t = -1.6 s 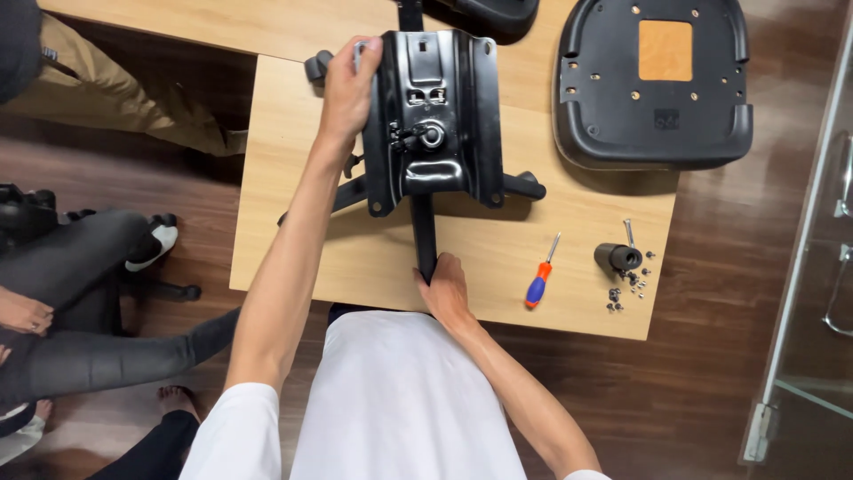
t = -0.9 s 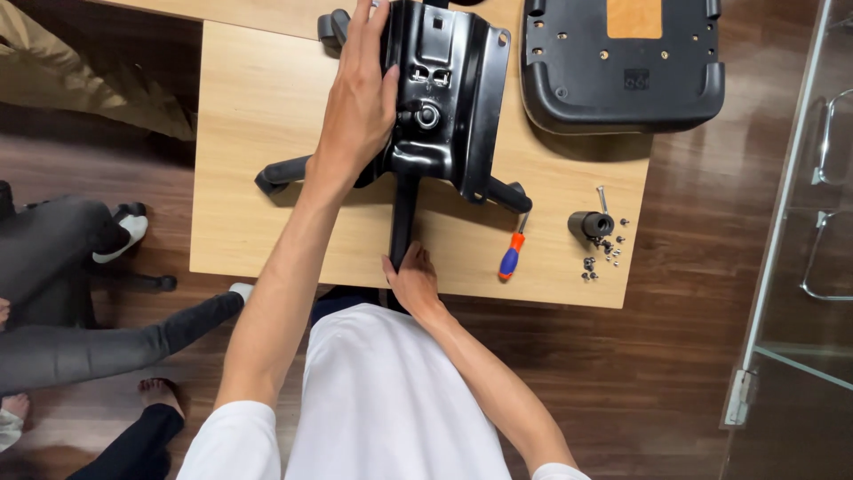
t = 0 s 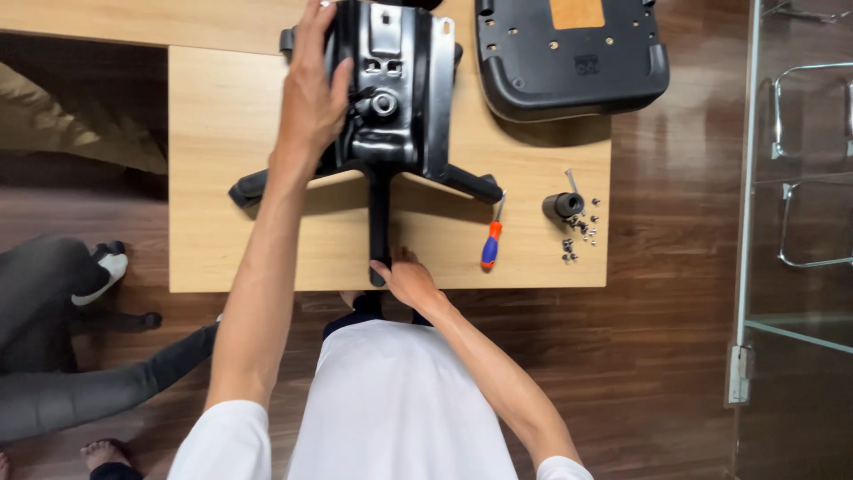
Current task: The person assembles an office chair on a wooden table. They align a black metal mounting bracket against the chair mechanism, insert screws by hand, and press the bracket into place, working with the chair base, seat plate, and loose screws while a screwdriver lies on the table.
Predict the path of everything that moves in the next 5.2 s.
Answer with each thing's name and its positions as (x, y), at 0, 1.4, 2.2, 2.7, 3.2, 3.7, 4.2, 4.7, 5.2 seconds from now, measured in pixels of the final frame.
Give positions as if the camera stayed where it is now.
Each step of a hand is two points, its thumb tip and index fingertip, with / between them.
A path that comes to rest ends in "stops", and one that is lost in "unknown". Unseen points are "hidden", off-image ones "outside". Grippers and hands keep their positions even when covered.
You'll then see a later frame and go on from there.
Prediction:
black five-leg chair base with metal mechanism: (382, 117) (343, 128) (368, 105) (383, 97) stops
black chair seat with orange square: (573, 43) (584, 39) (565, 82) (559, 86) stops
left hand: (345, 59)/(327, 2) (343, 35)/outside (381, 16)/outside (562, 46)/(593, 14) (558, 108)/(559, 81) (560, 111)/(559, 77) (555, 121)/(543, 78) (555, 121)/(540, 79) (552, 124)/(538, 82)
right hand: (376, 263)/(401, 250) (576, 94)/(566, 103) (553, 135)/(537, 147) (606, 145)/(594, 145) (614, 105)/(618, 89) (584, 108)/(590, 81) (578, 113)/(584, 86) stops

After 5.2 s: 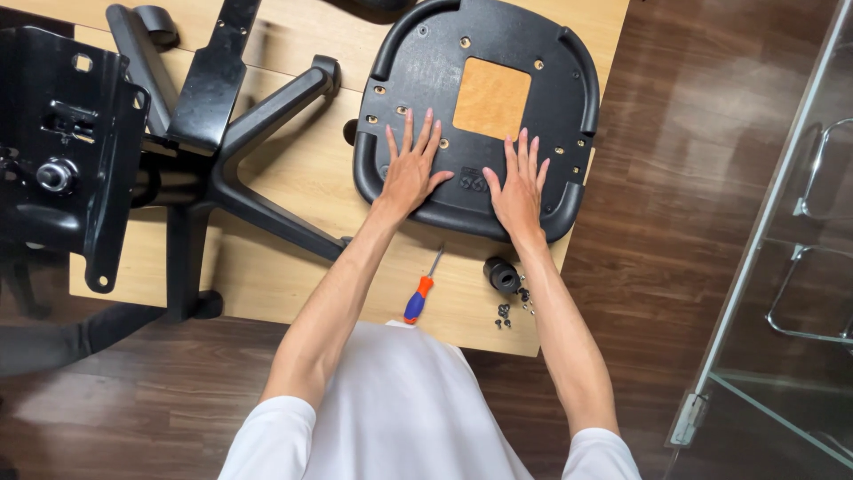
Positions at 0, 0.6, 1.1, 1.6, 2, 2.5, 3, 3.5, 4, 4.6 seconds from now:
black chair seat with orange square: (482, 117) (482, 117) (482, 117) (482, 117) (482, 117) (482, 117) (489, 123) (481, 127) (474, 92) (474, 92)
left hand: (451, 176)/(436, 122) (451, 176)/(440, 119) (451, 172)/(436, 117) (452, 168)/(437, 115) (452, 170)/(437, 116) (410, 156)/(405, 127) (392, 156)/(359, 133) (385, 157)/(354, 137) (330, 192)/(318, 172) (10, 277)/outside
right hand: (485, 170)/(510, 135) (492, 174)/(528, 133) (512, 176)/(541, 144) (513, 175)/(540, 143) (515, 174)/(541, 143) (543, 171)/(569, 147) (567, 174)/(578, 175) (557, 178)/(572, 179) (517, 143)/(537, 121) (100, 232)/(43, 216)

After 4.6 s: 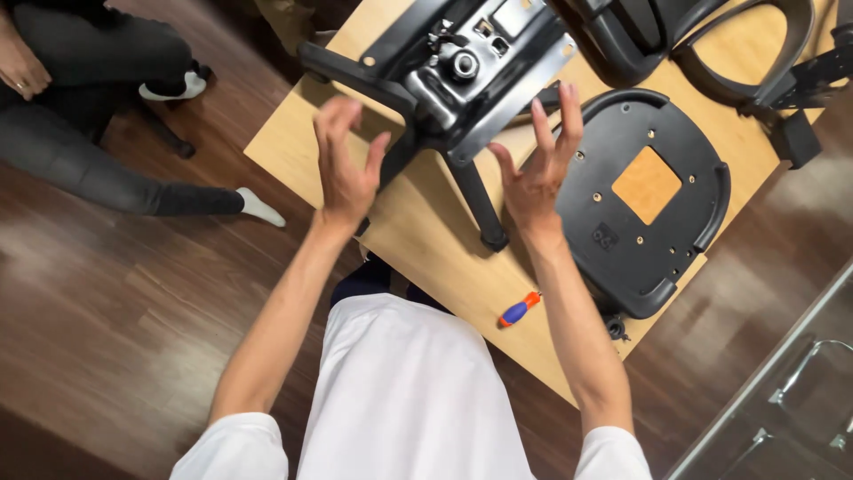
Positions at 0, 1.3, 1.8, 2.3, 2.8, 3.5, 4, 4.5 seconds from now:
black five-leg chair base with metal mechanism: (446, 100) (425, 104) (422, 148) (425, 164) (429, 187) (427, 179) (439, 184) (434, 191)
left hand: (390, 135)/(363, 103) outside outside outside outside outside (510, 39)/outside (558, 79)/(548, 72)
right hand: (494, 135)/(543, 102) (482, 15)/outside (497, 31)/(512, 22) (534, 39)/(538, 36) (532, 66)/(527, 61) (550, 68)/(544, 61) (571, 66)/(562, 62) (587, 104)/(595, 89)

